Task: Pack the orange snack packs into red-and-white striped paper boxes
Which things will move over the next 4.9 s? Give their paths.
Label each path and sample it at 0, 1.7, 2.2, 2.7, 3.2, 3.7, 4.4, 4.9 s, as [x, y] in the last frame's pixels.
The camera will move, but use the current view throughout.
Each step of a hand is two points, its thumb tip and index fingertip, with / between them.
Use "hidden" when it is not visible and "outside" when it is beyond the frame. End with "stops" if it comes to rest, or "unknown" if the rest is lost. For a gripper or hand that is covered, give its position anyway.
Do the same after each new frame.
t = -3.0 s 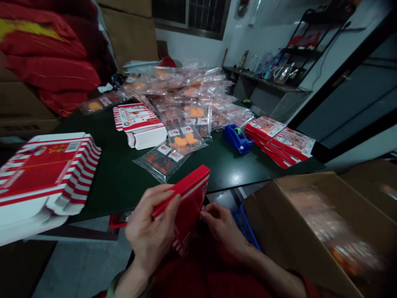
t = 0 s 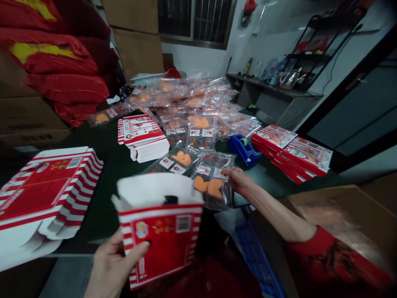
red-and-white striped paper box: [161, 234] [197, 241] [209, 214] [171, 199] [159, 202] [172, 209] [176, 197] [174, 188]
clear pack of orange snacks: [212, 178] [233, 206] [237, 201] [236, 208] [260, 227] [241, 230] [235, 228] [234, 216]
left hand: [153, 238]/[144, 232] [185, 225]/[185, 217] [196, 196]/[197, 194] [158, 231]/[150, 212] [160, 223]/[166, 217] [183, 238]/[177, 228] [170, 225]/[192, 189] [171, 205]/[196, 171]
right hand: [218, 168]/[219, 172] [240, 209]/[237, 207] [211, 195]/[206, 180] [218, 210]/[208, 178] [270, 244]/[245, 205] [247, 259]/[222, 216] [243, 252]/[220, 216] [239, 238]/[221, 205]

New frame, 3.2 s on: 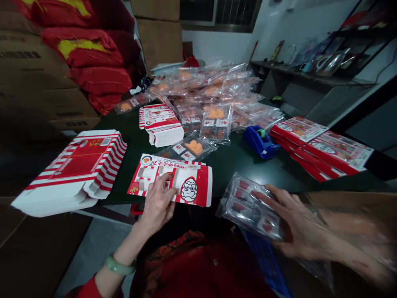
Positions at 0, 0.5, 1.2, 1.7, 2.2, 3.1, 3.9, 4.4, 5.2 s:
red-and-white striped paper box: [172, 180] [183, 187] [187, 177] [185, 170] [180, 182] [177, 184] [168, 194] [164, 197] [162, 202]
clear pack of orange snacks: [267, 215] [247, 214] [241, 212] [241, 200] [245, 200] [243, 199] [219, 206] [217, 223] [224, 224]
left hand: [171, 198]/[177, 194] [190, 212]/[186, 203] [180, 199]/[202, 172] [181, 184]/[207, 157] [180, 212]/[208, 173] [187, 204]/[204, 156] [172, 215]/[195, 174] [168, 219]/[195, 187] [166, 218]/[201, 195]
right hand: [275, 231]/[253, 192] [249, 240]/[229, 200] [246, 234]/[226, 199] [244, 222]/[229, 189] [246, 224]/[226, 187] [243, 220]/[237, 186] [220, 221]/[217, 190] [210, 203]/[205, 201] [206, 199]/[210, 207]

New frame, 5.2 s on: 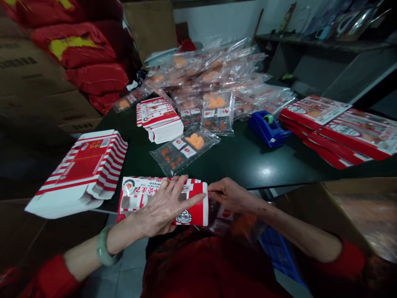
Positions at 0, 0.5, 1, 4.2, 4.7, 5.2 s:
red-and-white striped paper box: [163, 201] [162, 202] [161, 202] [189, 239] [190, 234] [193, 227]
clear pack of orange snacks: [228, 220] [228, 212] [224, 213] hidden hidden hidden
left hand: [170, 216]/[203, 192] [172, 219]/[199, 193] [170, 215]/[197, 192] [169, 236]/[177, 208] [171, 230]/[176, 208] [180, 225]/[176, 198]
right hand: [209, 196]/[213, 203] [199, 191]/[205, 190] [197, 190]/[200, 184] unknown

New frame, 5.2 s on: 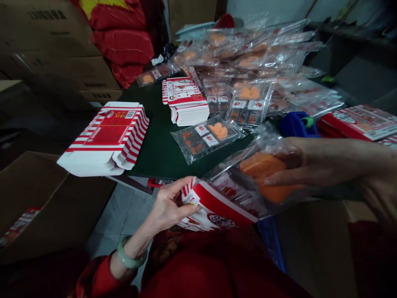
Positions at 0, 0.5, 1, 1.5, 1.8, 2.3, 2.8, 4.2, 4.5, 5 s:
red-and-white striped paper box: [212, 212] [206, 208] [223, 194] [212, 191] [213, 195] [215, 200] [222, 213] [231, 217] [210, 224] [207, 212]
clear pack of orange snacks: hidden [219, 187] [228, 159] [212, 159] [215, 169] [219, 184] [223, 199] [235, 203] [211, 184] [207, 185]
left hand: [200, 207]/[197, 181] [198, 203]/[196, 179] [212, 191]/[212, 184] [201, 188]/[199, 171] [205, 187]/[200, 170] [203, 195]/[194, 174] [201, 208]/[194, 184] [234, 225]/[223, 187] [205, 210]/[201, 192] [209, 206]/[204, 181]

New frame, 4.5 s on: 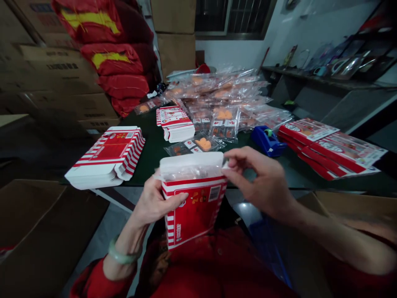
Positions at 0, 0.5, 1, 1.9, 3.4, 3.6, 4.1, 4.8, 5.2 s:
clear pack of orange snacks: [192, 173] [194, 182] hidden hidden [198, 180] [200, 182] hidden hidden hidden
left hand: [190, 194]/[187, 183] [195, 195]/[191, 180] [193, 189]/[189, 183] [188, 184]/[181, 180] [176, 181]/[175, 183] [179, 181]/[177, 184] [178, 179]/[176, 173] [188, 177]/[194, 178] [186, 182]/[192, 179]
right hand: [224, 171]/[220, 167] [201, 197]/[203, 180] [204, 202]/[201, 195] [210, 190]/[205, 192] [218, 190]/[216, 180] [215, 192]/[212, 179] [213, 180]/[207, 180] [208, 181]/[205, 182] [213, 181]/[203, 183]

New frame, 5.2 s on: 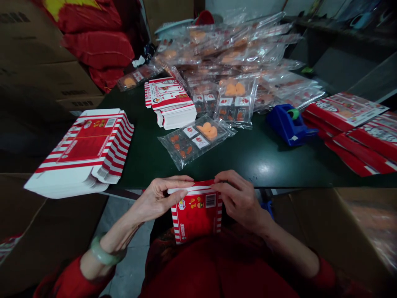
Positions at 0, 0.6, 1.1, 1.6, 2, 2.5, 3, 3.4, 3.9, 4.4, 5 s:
clear pack of orange snacks: hidden hidden hidden hidden [207, 199] [206, 194] [206, 191] [205, 191] [206, 190] [204, 197] hidden
left hand: [188, 193]/[195, 186] [194, 198]/[195, 189] [197, 205]/[198, 196] [196, 202]/[202, 200] [201, 195]/[205, 185] [199, 183]/[210, 184] [203, 178]/[208, 186] [201, 187]/[205, 189] [199, 188]/[209, 181] [208, 191]/[202, 198] [207, 193]/[208, 199]
right hand: [224, 189]/[211, 192] [219, 199]/[214, 199] [211, 209]/[209, 200] [225, 208]/[212, 199] [220, 199]/[213, 194] [225, 183]/[218, 184] [222, 187]/[218, 186] [219, 179]/[216, 179] [227, 194]/[227, 191] [224, 199]/[221, 197] [224, 193]/[222, 182]

